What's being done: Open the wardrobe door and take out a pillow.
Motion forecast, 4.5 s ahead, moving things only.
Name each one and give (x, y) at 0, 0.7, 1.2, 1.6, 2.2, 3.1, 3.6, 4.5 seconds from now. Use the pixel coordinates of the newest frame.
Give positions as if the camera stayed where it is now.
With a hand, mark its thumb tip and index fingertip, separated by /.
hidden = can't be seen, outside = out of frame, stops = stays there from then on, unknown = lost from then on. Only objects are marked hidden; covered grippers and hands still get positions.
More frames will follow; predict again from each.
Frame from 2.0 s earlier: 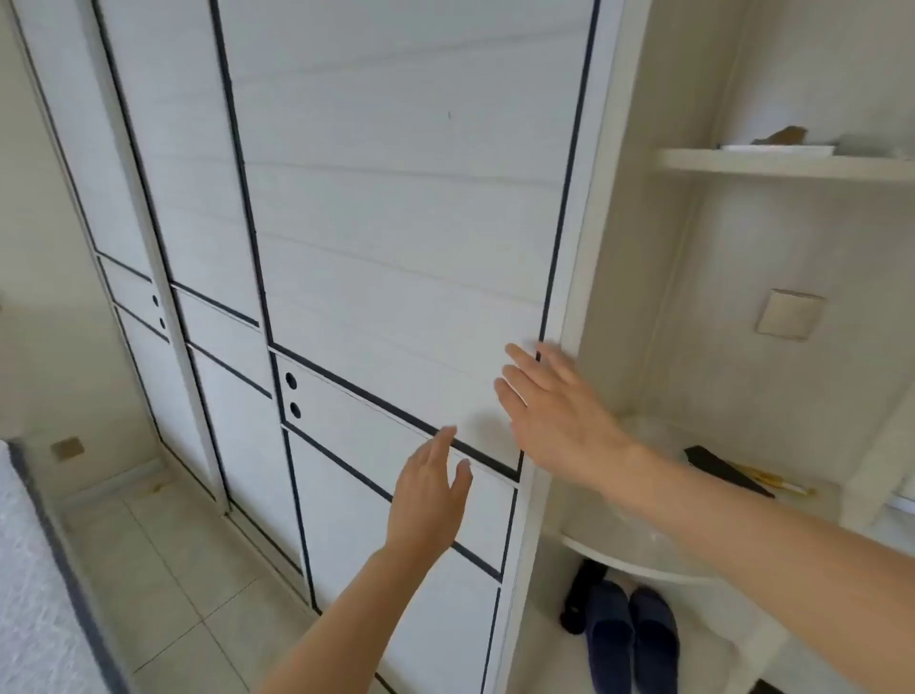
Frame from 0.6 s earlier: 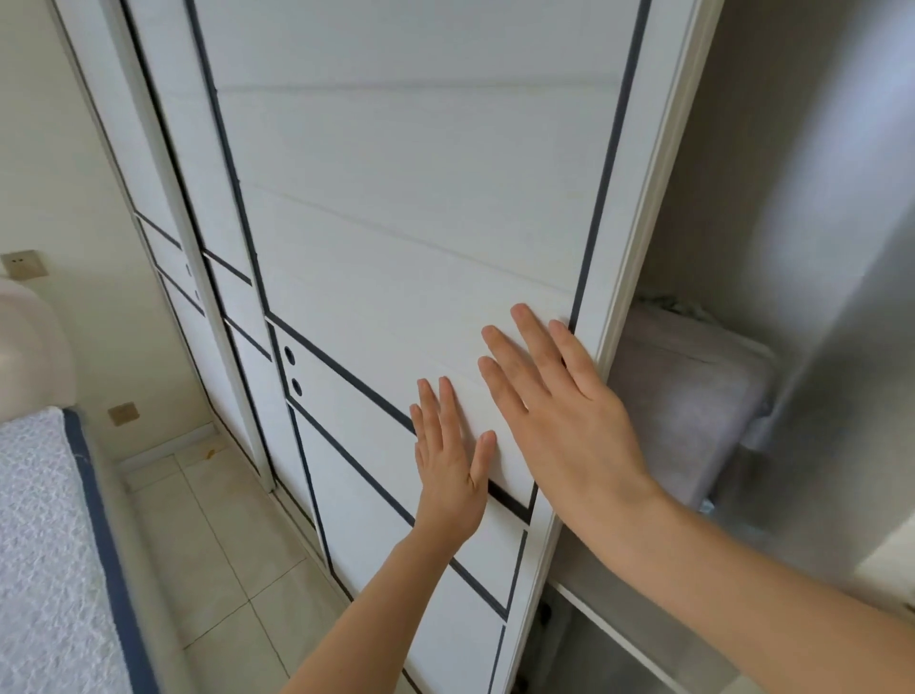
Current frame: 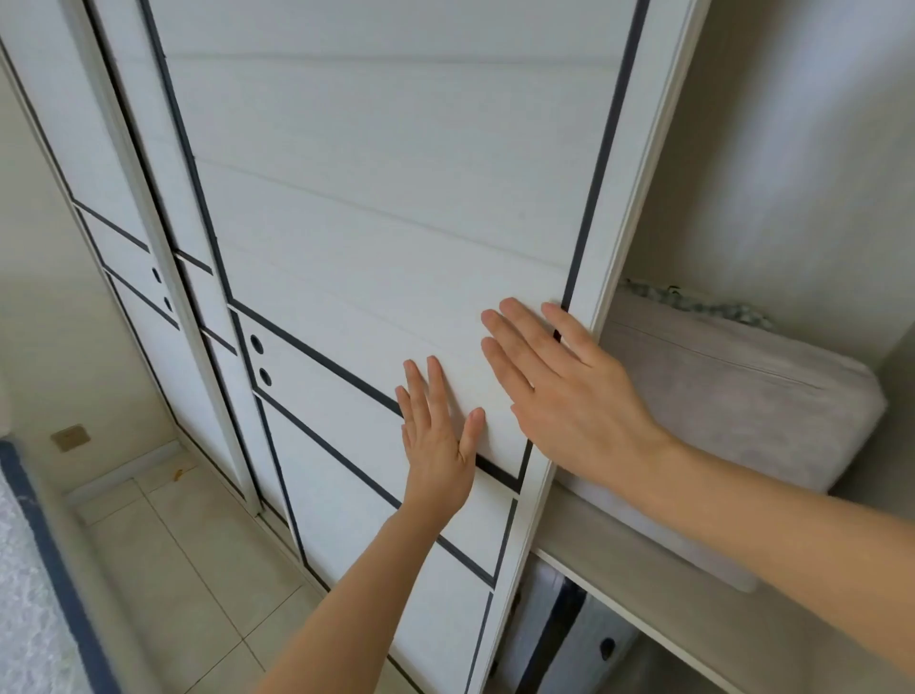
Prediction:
white sliding wardrobe door with black trim: (386, 279) (296, 262) (262, 252) (250, 244) (272, 314) stops
grey pillow with blue quilted patch: (715, 415) (715, 415) (715, 415) (715, 415) (715, 415) (597, 438) (599, 456) (533, 547)
left hand: (476, 407)/(430, 358) (351, 330)/(318, 300) (309, 304)/(285, 284) (302, 300)/(277, 280) (336, 354)/(341, 333) (592, 310)/(588, 280) (590, 319)/(583, 296) (537, 454)/(497, 408)
right hand: (513, 386)/(492, 320) (378, 309)/(373, 259) (326, 292)/(320, 241) (316, 285)/(310, 237) (448, 359)/(436, 339) (651, 304)/(670, 300) (641, 312)/(658, 320) (617, 441)/(626, 470)

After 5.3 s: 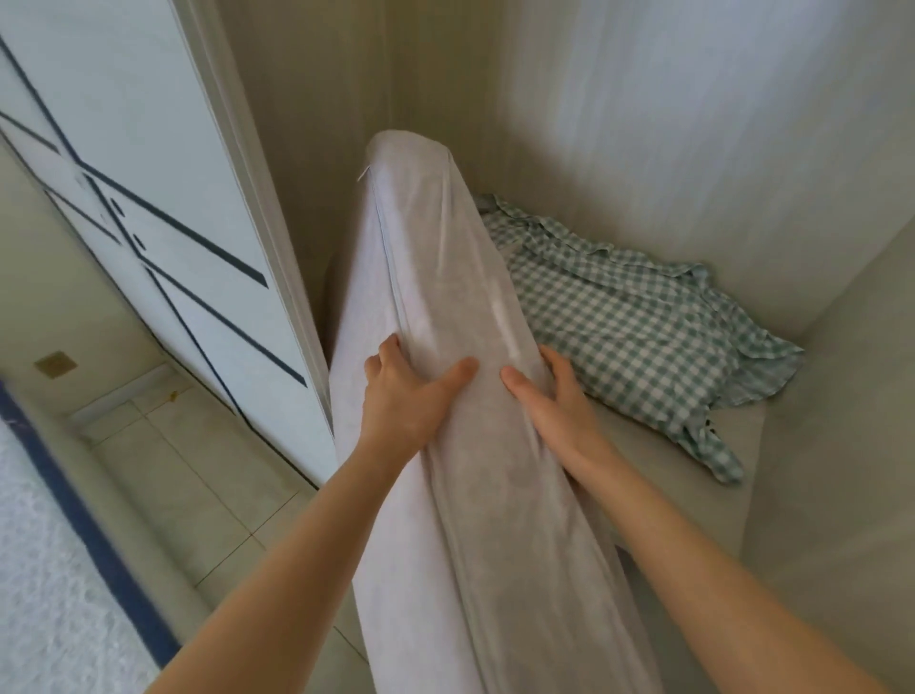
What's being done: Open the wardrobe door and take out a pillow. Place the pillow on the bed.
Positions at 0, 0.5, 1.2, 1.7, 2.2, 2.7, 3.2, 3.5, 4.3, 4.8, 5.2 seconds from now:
grey pillow with blue quilted patch: (465, 444) (539, 573) outside outside outside outside outside outside outside outside outside
left hand: (472, 356)/(401, 332) (501, 502)/(430, 451) outside outside outside outside outside outside outside outside outside
right hand: (501, 366)/(532, 348) (542, 546)/(587, 455) outside outside outside outside outside outside outside outside outside

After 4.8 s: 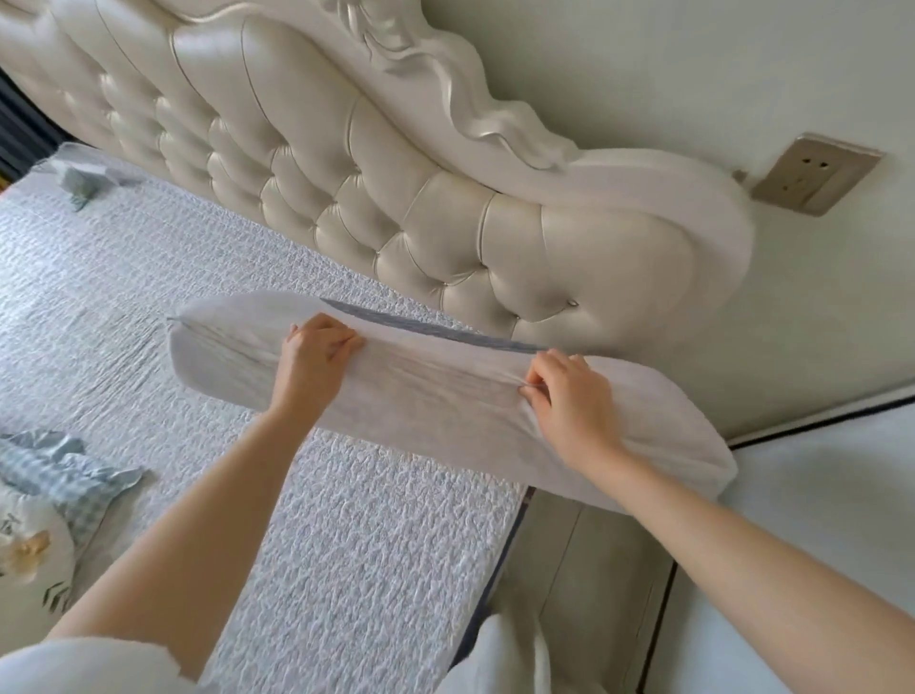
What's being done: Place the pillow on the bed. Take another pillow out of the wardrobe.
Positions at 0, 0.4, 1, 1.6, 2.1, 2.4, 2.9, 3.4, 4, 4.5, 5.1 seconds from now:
grey pillow with blue quilted patch: (436, 401) (424, 444) (427, 459) (420, 453) (370, 377) (376, 378) (381, 379) (374, 373) (387, 349) (387, 349) hidden
left hand: (355, 338)/(352, 338) (350, 440)/(348, 442) (405, 468)/(349, 493) (378, 460)/(335, 471) (341, 384)/(298, 399) (352, 384)/(303, 404) (355, 386)/(306, 401) (371, 417)/(342, 412) (377, 627)/(379, 610) outside outside
right hand: (527, 388)/(538, 391) (469, 515)/(459, 510) (482, 406)/(501, 382) (463, 374)/(483, 381) (401, 333)/(420, 315) (409, 333)/(427, 312) (421, 341)/(437, 315) (432, 377)/(431, 356) (388, 544)/(377, 534) outside outside

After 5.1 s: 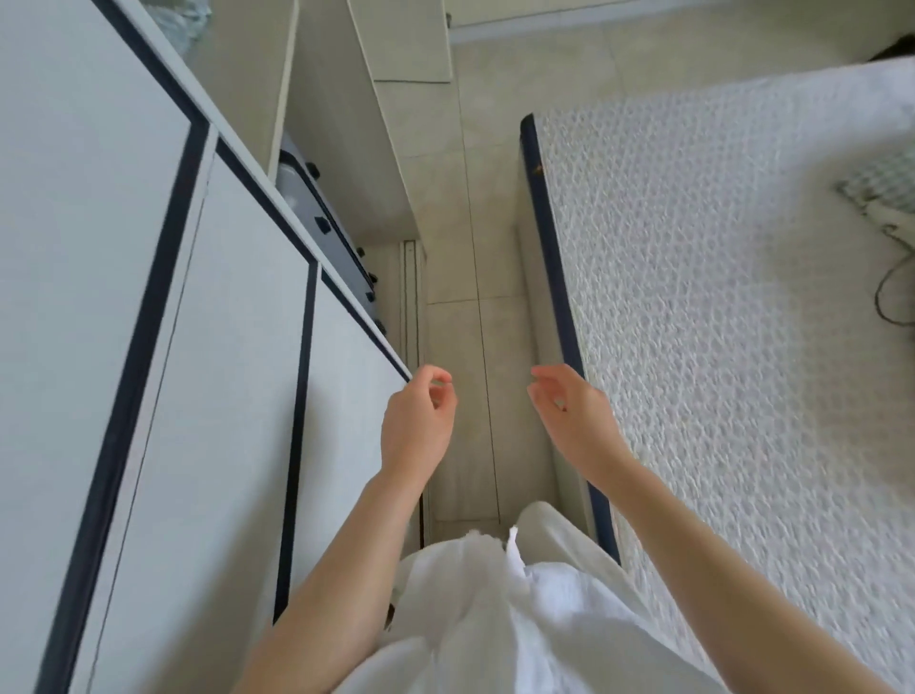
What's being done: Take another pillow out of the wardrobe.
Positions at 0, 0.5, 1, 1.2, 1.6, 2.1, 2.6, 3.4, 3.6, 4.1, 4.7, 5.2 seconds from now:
floral pillow with green checked back: (179, 21) (179, 21) (179, 21) (179, 21) (179, 21) (45, 13) (42, 47) outside outside outside outside (463, 127)
left hand: (446, 387)/(451, 384) (412, 198)/(411, 193) (301, 82)/(298, 78) (245, 65)/(240, 64) (165, 94)/(121, 76) (142, 145)/(76, 74) (153, 176)/(74, 118) (79, 42)/(30, 12) (100, 10)/outside outside outside outside
right hand: (535, 385)/(533, 371) (481, 165)/(474, 163) (364, 42)/(357, 48) (290, 14)/(285, 21) (207, 9)/(196, 5) (183, 56)/(105, 36) (165, 74)/(98, 55) outside outside outside outside outside

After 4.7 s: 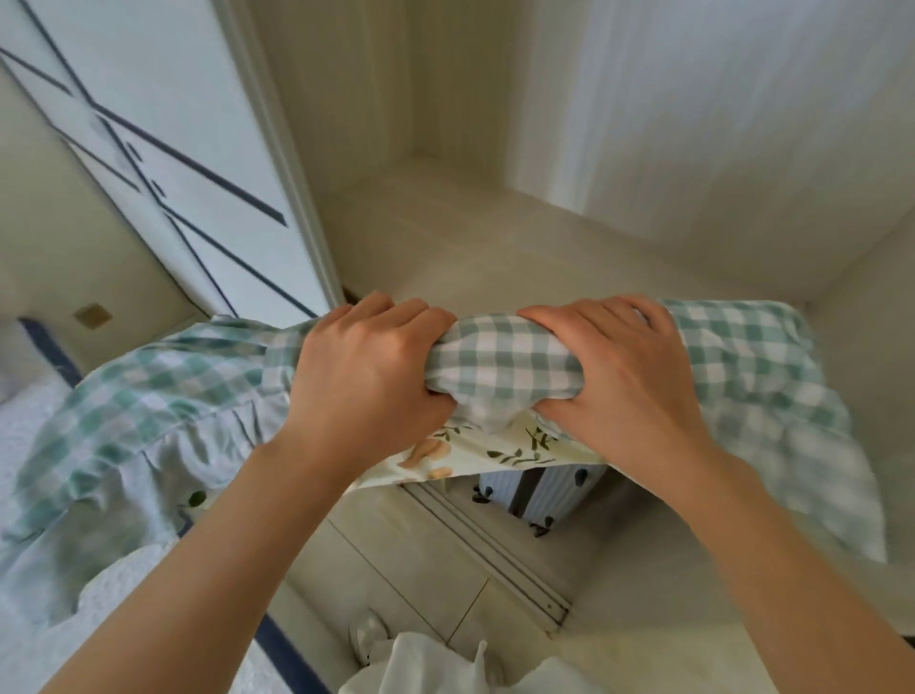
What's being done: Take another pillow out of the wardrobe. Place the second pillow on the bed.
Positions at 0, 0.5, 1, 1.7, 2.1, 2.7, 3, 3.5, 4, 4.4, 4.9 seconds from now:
floral pillow with green checked back: (465, 401) (226, 463) (112, 468) (34, 379) outside outside outside outside outside outside outside
left hand: (436, 375)/(445, 337) (164, 435)/(160, 386) outside outside outside outside outside outside outside outside outside
right hand: (526, 394)/(527, 318) (232, 407)/(219, 355) (96, 401)/(113, 388) (29, 310)/(28, 296) outside outside outside outside outside outside outside

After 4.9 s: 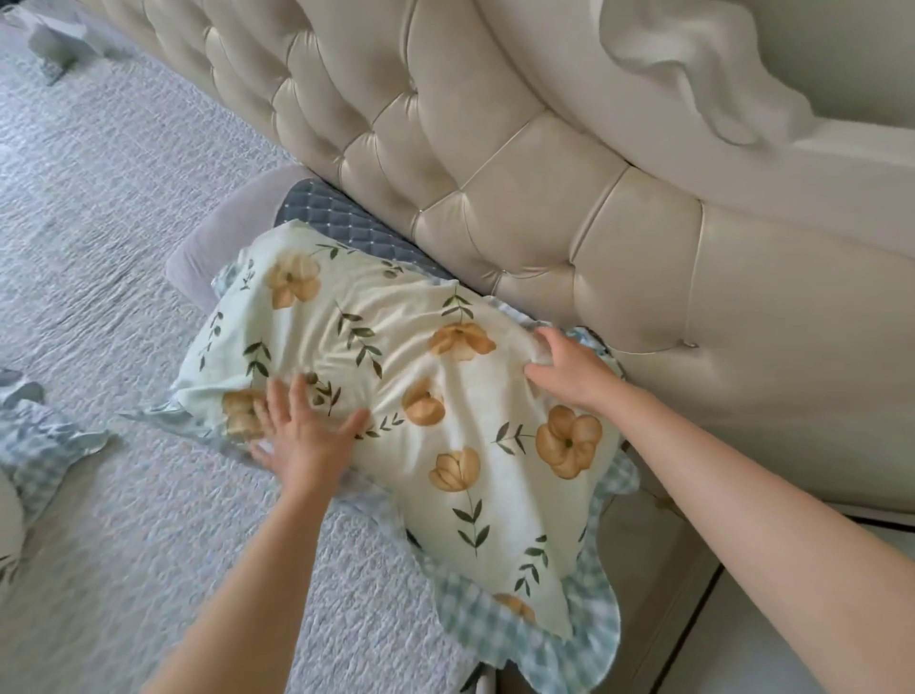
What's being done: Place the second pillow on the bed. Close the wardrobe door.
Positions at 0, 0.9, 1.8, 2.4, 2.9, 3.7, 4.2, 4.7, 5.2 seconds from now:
floral pillow with green checked back: (415, 408) (361, 380) (344, 325) (354, 318) (354, 328) (368, 353) (368, 353) (368, 353) hidden
left hand: (370, 410)/(293, 368) (258, 361)/(241, 365) (291, 410)/(292, 417) (350, 368)/(323, 380) (359, 400)/(344, 411) outside outside outside unknown
right hand: (525, 365)/(535, 330) (449, 291)/(493, 288) (502, 337)/(525, 373) (476, 371)/(508, 376) (497, 395)/(520, 394) (290, 675)/(302, 596) outside outside unknown

